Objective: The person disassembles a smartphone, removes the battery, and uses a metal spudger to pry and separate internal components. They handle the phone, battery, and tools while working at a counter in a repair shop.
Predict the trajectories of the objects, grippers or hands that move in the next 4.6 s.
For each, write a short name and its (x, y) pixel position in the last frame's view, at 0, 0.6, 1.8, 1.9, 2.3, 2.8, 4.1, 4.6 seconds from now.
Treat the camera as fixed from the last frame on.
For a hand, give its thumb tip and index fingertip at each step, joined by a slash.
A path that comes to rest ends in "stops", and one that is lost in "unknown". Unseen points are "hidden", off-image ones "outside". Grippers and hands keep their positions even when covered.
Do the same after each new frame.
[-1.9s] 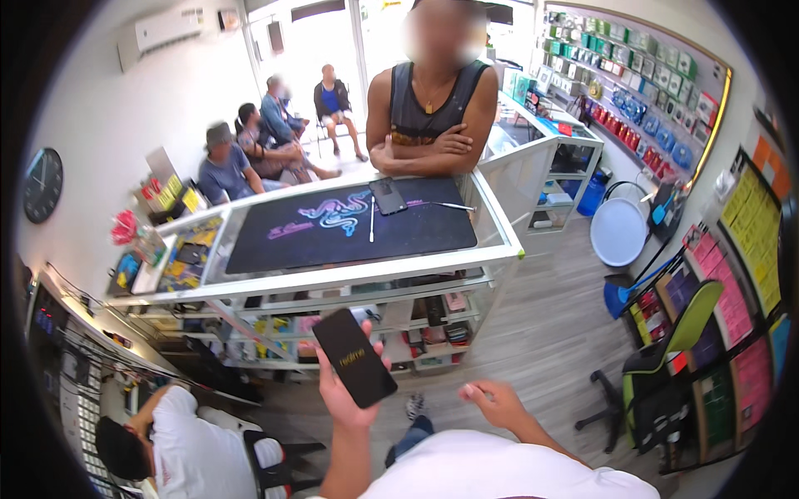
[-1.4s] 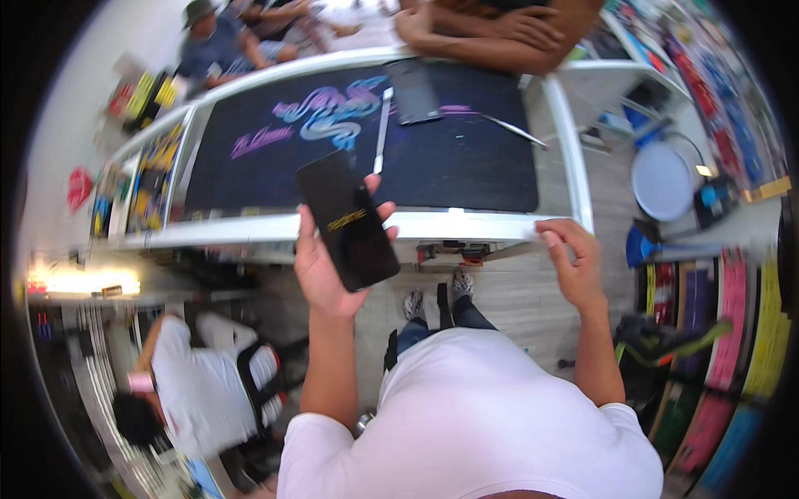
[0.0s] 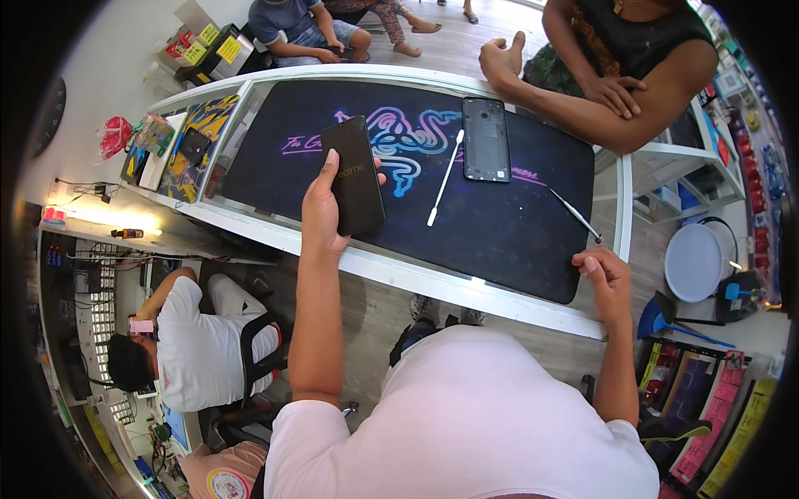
black smartphone: (353, 176) (349, 170) (436, 250) (441, 250) (459, 261) (462, 257) (402, 230) (407, 211)
white phone battery with yellow edges: hidden hidden (432, 268) (439, 268) (458, 277) (461, 273) (406, 242) (414, 226)
small black motherboard cover: hidden hidden (439, 203) (441, 205) (455, 214) (452, 217) (504, 214) (498, 228)
left hand: (332, 149)/(362, 151) (326, 146)/(352, 152) (395, 201)/(465, 225) (403, 204)/(467, 224) (412, 212)/(490, 242) (416, 207)/(493, 237) (355, 197)/(424, 185) (353, 188)/(423, 164)
right hand: (587, 259)/(577, 261) (589, 257)/(579, 258) (451, 227)/(443, 171) (454, 229)/(442, 173) (469, 228)/(443, 182) (460, 232)/(441, 192) (508, 216)/(494, 189) (496, 218)/(492, 187)

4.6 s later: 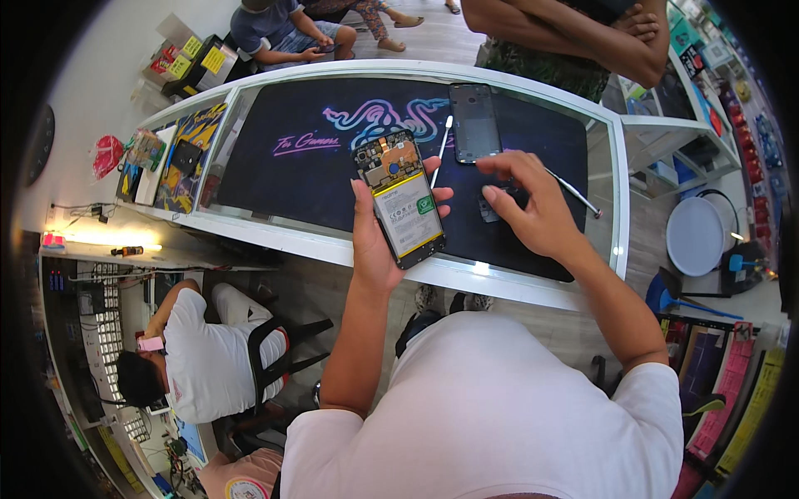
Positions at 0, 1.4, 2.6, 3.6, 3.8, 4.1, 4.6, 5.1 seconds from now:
black smartphone: (399, 200) (407, 210) (396, 207) (403, 208) (405, 205) (406, 204) (410, 203) (442, 221)
white phone battery with yellow edges: (408, 215) (415, 224) (406, 221) (420, 220) (424, 216) (424, 215) (427, 213) (462, 207)
left hand: (344, 182)/(412, 152) (347, 187)/(416, 157) (338, 200)/(388, 159) (336, 204)/(391, 153) (408, 192)/(396, 151) (404, 192)/(398, 152) (406, 187)/(405, 151) (326, 206)/(458, 187)
right hand: (489, 199)/(483, 169) (458, 218)/(459, 171) (427, 217)/(431, 194) (440, 203)/(445, 192) (445, 190)/(449, 185) (442, 186)/(444, 183) (445, 194)/(445, 185) (473, 181)/(460, 169)

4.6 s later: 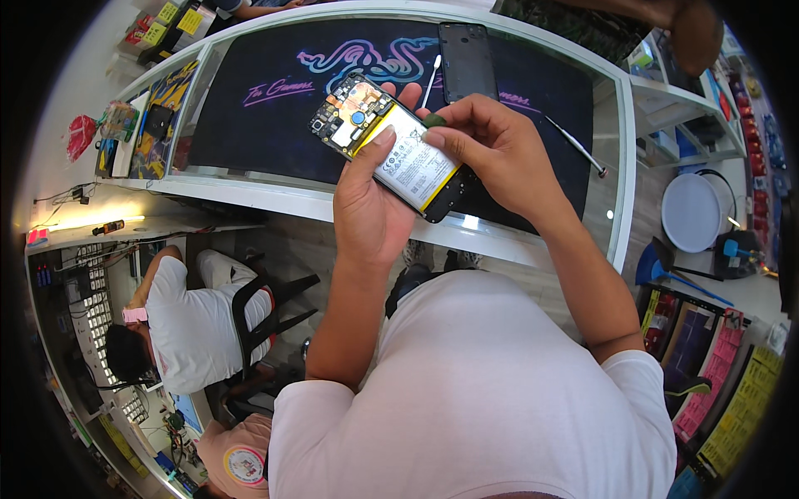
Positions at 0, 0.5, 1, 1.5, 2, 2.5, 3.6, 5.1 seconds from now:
black smartphone: (391, 147) (427, 167) (383, 124) (297, 112) (306, 123) (306, 123) (306, 126) (300, 122)
white phone battery with yellow edges: (409, 158) (451, 151) (378, 100) (291, 93) (300, 94) (300, 95) (301, 96) (293, 104)
left hand: (384, 128)/(386, 89) (292, 153)/(447, 129) (325, 83)/(405, 78) (247, 97)/(317, 68) (258, 88)/(328, 78) (264, 86)/(324, 83) (265, 88)/(324, 82) (251, 88)/(317, 73)
right hand: (432, 137)/(432, 128) (465, 122)/(450, 106) (384, 149)/(384, 113) (281, 125)/(302, 121) (282, 115)/(310, 123) (283, 112)/(308, 122) (280, 113)/(305, 127) (292, 134)/(317, 122)

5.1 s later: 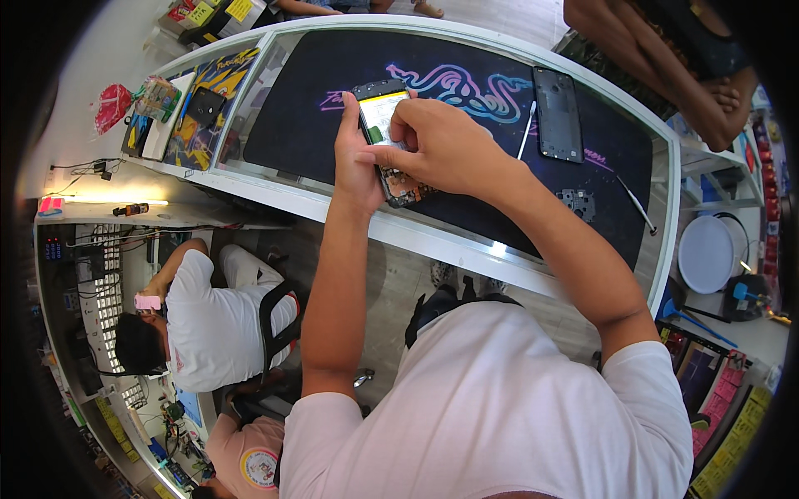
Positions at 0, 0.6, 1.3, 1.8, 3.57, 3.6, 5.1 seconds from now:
black smartphone: (390, 141) (398, 147) (400, 148) (400, 147) (390, 120) (395, 121) (401, 134)
white phone battery with yellow edges: (385, 121) (394, 115) (394, 117) (395, 116) hidden hidden (444, 100)
left hand: (338, 93)/(411, 92) (349, 89)/(421, 102) (349, 91)/(419, 106) (357, 88)/(419, 107) (286, 176)/(354, 112) (296, 173)/(373, 117) (354, 168)/(434, 127)
right hand: (381, 154)/(407, 145) (379, 138)/(394, 144) (380, 135)/(396, 145) (384, 133)/(397, 147) (449, 86)/(433, 91) (457, 81)/(441, 86) (414, 147)/(412, 170)

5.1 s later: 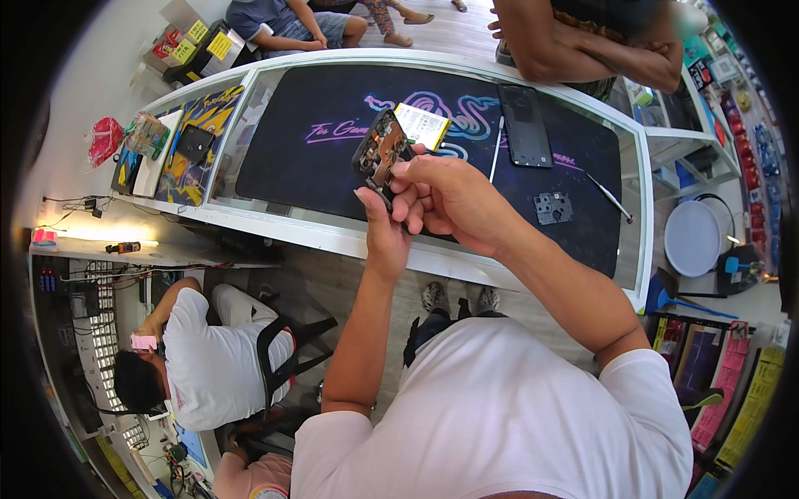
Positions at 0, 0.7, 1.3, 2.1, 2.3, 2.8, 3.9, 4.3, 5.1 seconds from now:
black smartphone: (385, 158) (393, 158) (379, 166) (380, 164) (399, 147) (372, 127) (392, 169) (419, 167) (440, 171)
flat metal spudger: (496, 150) (496, 150) (496, 150) (496, 150) (496, 150) (496, 150) (456, 141) (451, 140) (475, 142)
left hand: (345, 191)/(413, 150) (360, 194)/(412, 146) (343, 191)/(392, 138) (318, 166)/(372, 121) (325, 154)/(361, 119) (343, 140)/(378, 115) (313, 144)/(383, 104) (352, 152)/(419, 112) (377, 174)/(453, 133)
right hand: (397, 169)/(397, 190) (410, 165)/(397, 186) (401, 178)/(402, 191) (428, 190)/(415, 182) (441, 185)/(434, 166) (415, 183)/(417, 68) (473, 145)/(460, 130) (468, 140)/(451, 130) (519, 153)/(476, 135)

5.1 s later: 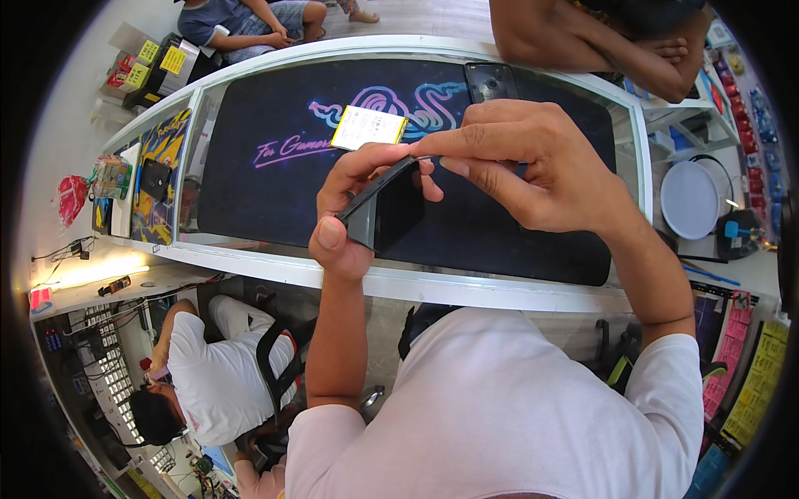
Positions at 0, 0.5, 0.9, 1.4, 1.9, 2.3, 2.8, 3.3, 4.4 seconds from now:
flat metal spudger: (427, 158) (425, 161) (514, 112) (520, 105) (513, 102) (514, 110) (505, 123) (502, 128) (497, 155)
left hand: (304, 233)/(401, 146) (315, 250)/(407, 156) (308, 236)/(411, 153) (324, 185)/(377, 126) (414, 186)/(375, 166) (419, 180)/(389, 182) (408, 189)/(392, 187) (412, 192)/(392, 192) (411, 183)/(385, 180)
right hand: (484, 169)/(424, 156) (493, 167)/(442, 157) (475, 170)/(457, 166) (434, 171)/(440, 154) (434, 171)/(444, 156) (472, 178)/(461, 167) (481, 197)/(444, 177) (459, 214)/(454, 194) (450, 183)/(422, 179)

